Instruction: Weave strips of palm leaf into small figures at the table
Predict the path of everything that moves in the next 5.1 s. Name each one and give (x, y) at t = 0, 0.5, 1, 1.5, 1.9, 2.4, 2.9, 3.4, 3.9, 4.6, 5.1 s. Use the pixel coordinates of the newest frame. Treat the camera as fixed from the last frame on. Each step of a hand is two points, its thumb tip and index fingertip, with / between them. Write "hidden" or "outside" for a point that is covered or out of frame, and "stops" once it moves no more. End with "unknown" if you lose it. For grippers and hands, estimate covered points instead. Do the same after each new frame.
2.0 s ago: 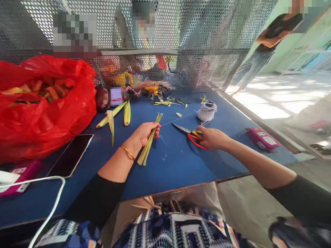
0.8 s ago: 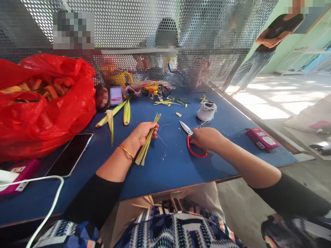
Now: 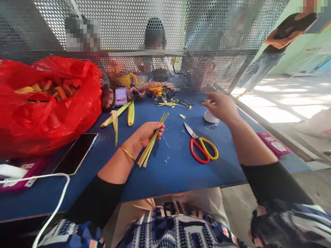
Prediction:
bundle of green palm leaf strips: (152, 142) (150, 139) (153, 134) (149, 141) (151, 126) (149, 138) (152, 126) (157, 127) (157, 121) (156, 122) (162, 141)
piece of white thread: (164, 132) (165, 126) (171, 123) (169, 133) (167, 123) (168, 134) (161, 124) (162, 128) (164, 124) (164, 122) (168, 138)
left hand: (162, 126)/(164, 128) (163, 125)/(164, 128) (163, 127)/(166, 129) (162, 138)/(165, 144) (160, 121)/(164, 126) (165, 136)/(165, 141) (159, 123)/(159, 128) (160, 125)/(161, 130) (161, 119)/(163, 124) (161, 120)/(162, 124) (171, 144)/(169, 149)
right hand: (200, 107)/(201, 102) (167, 125)/(168, 127) (176, 120)/(177, 124) (174, 126)/(175, 130) (169, 125)/(171, 129) (173, 127)/(171, 133) (164, 129)/(165, 134) (162, 134)/(164, 139) (168, 122)/(170, 126) (169, 121)/(171, 124) (168, 127)/(172, 131)

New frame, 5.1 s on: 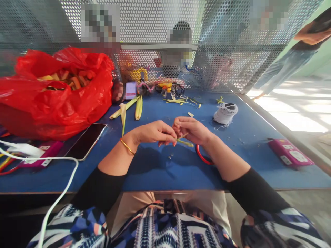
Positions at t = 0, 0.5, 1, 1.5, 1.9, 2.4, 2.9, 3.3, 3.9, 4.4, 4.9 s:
bundle of green palm leaf strips: (168, 138) (159, 135) (161, 137) (164, 140) (163, 140) (164, 140) (164, 142) (162, 147) stops
piece of white thread: (175, 135) (172, 121) (173, 120) (171, 123) (172, 122) (170, 124) (171, 124) (174, 126) stops
left hand: (177, 142)/(175, 146) (171, 121)/(171, 124) (170, 120)/(172, 121) (171, 121)/(174, 121) (169, 121)/(171, 121) (171, 122)/(174, 121) (172, 125)/(175, 125) (175, 130)/(174, 128) (172, 129)/(174, 131) (173, 128)/(173, 129) (172, 126)/(169, 128)
right hand: (176, 124)/(179, 128) (173, 118)/(175, 125) (178, 116)/(179, 121) (170, 127)/(168, 129) (174, 121)/(176, 126) (170, 125)/(170, 127) (172, 125)/(174, 130) (175, 127)/(176, 130) (175, 123)/(175, 126) (176, 131)/(171, 132) (175, 131)/(173, 125)

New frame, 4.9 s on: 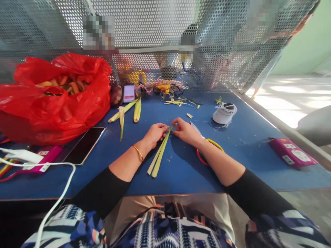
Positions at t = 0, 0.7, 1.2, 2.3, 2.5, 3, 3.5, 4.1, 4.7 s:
bundle of green palm leaf strips: (161, 150) (166, 156) (165, 158) (165, 161) (164, 161) (165, 159) (164, 160) (158, 153) (166, 158)
piece of white thread: (171, 128) (173, 130) (172, 131) (173, 135) (174, 134) (175, 132) (172, 132) stops
left hand: (171, 128)/(168, 130) (171, 129)/(171, 130) (172, 132)/(172, 133) (174, 134)/(174, 134) (174, 133)/(174, 134) (174, 135)/(172, 133) (170, 135)/(170, 134) (169, 130)/(170, 132) (169, 130)/(169, 131)
right hand: (174, 133)/(171, 126) (173, 133)/(170, 128) (173, 132)/(168, 125) (175, 138)/(175, 137) (175, 137)/(176, 137) (176, 126)/(173, 127) (173, 134)/(169, 133) (172, 133)/(169, 134) (173, 132)/(172, 131)

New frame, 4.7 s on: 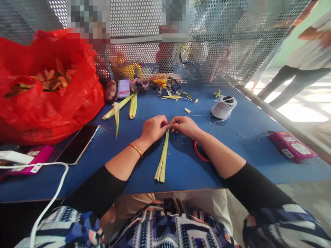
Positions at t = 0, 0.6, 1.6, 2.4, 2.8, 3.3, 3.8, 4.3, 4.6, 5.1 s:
bundle of green palm leaf strips: (164, 154) (163, 154) (162, 150) (169, 155) (173, 155) (163, 151) (155, 135) (153, 137) (153, 137) (151, 133)
piece of white thread: (170, 126) (169, 127) (168, 126) (166, 128) (165, 127) (162, 119) (168, 116) (169, 117) (167, 119) (168, 122)
left hand: (167, 126)/(167, 127) (166, 127)/(164, 127) (164, 123)/(163, 123) (165, 122)/(162, 122) (163, 122)/(161, 122) (159, 112)/(157, 114) (168, 119)/(169, 118) (169, 120)/(169, 122) (168, 120)/(166, 121) (168, 117)/(164, 120)
right hand: (171, 128)/(169, 127) (173, 129)/(171, 130) (170, 127)/(170, 127) (170, 129)/(170, 129) (169, 131)/(168, 131) (166, 126)/(167, 125) (173, 116)/(175, 114) (173, 115)/(172, 112) (171, 116)/(171, 114) (175, 120)/(177, 118)

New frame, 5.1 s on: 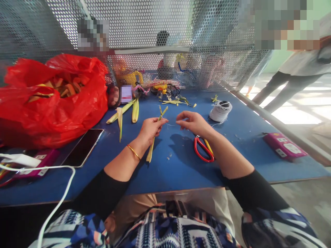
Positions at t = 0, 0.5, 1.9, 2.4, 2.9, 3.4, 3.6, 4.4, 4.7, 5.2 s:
bundle of green palm leaf strips: (154, 136) (152, 128) (153, 125) (154, 133) (156, 137) (159, 140) (163, 137) (173, 113) (175, 115) (174, 116)
scissors with red and yellow handles: (202, 145) (201, 139) (184, 143) (190, 142) (191, 145) stops
piece of white thread: (170, 125) (163, 122) (162, 123) (167, 124) hidden hidden hidden hidden hidden hidden
left hand: (170, 120)/(166, 123) (165, 118)/(164, 121) (162, 118)/(162, 122) (169, 118)/(168, 121) (159, 113)/(162, 119) (163, 120)/(168, 118) (163, 119)/(172, 123) (174, 125)/(179, 129) (176, 127)/(181, 130) (170, 122)/(177, 126)
right hand: (176, 123)/(178, 122) (206, 147)/(203, 138) (183, 129)/(171, 140) (185, 137)/(186, 136) (172, 108)/(173, 111) (162, 132)/(157, 130) (164, 130)/(161, 133) (176, 117)/(179, 118) (176, 117)/(179, 121) (179, 117)/(180, 122)

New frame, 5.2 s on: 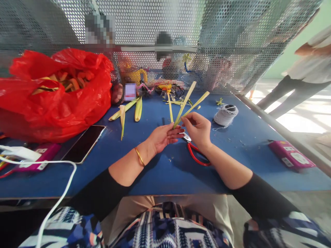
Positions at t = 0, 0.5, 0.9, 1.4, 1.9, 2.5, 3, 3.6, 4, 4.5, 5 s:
bundle of green palm leaf strips: (178, 117) (165, 121) (165, 126) (176, 126) (176, 128) (171, 124) (175, 128) (168, 125) (167, 123) (165, 124) (167, 126)
left hand: (174, 124)/(180, 128) (166, 119)/(171, 119) (165, 120)/(169, 119) (179, 130)/(184, 128) (184, 128)/(189, 132) (170, 120)/(179, 120) (177, 126)/(181, 129) (172, 120)/(174, 122) (173, 120)/(174, 121) (168, 120)/(171, 119) (175, 121)/(176, 123)
right hand: (183, 118)/(184, 123) (175, 133)/(173, 136) (176, 128)/(169, 128) (177, 121)/(177, 125) (180, 116)/(181, 123) (180, 119)/(180, 122) (179, 117)/(183, 122) (171, 129)/(177, 126) (171, 131)/(174, 130) (171, 131)/(167, 125) (167, 139)/(167, 142)

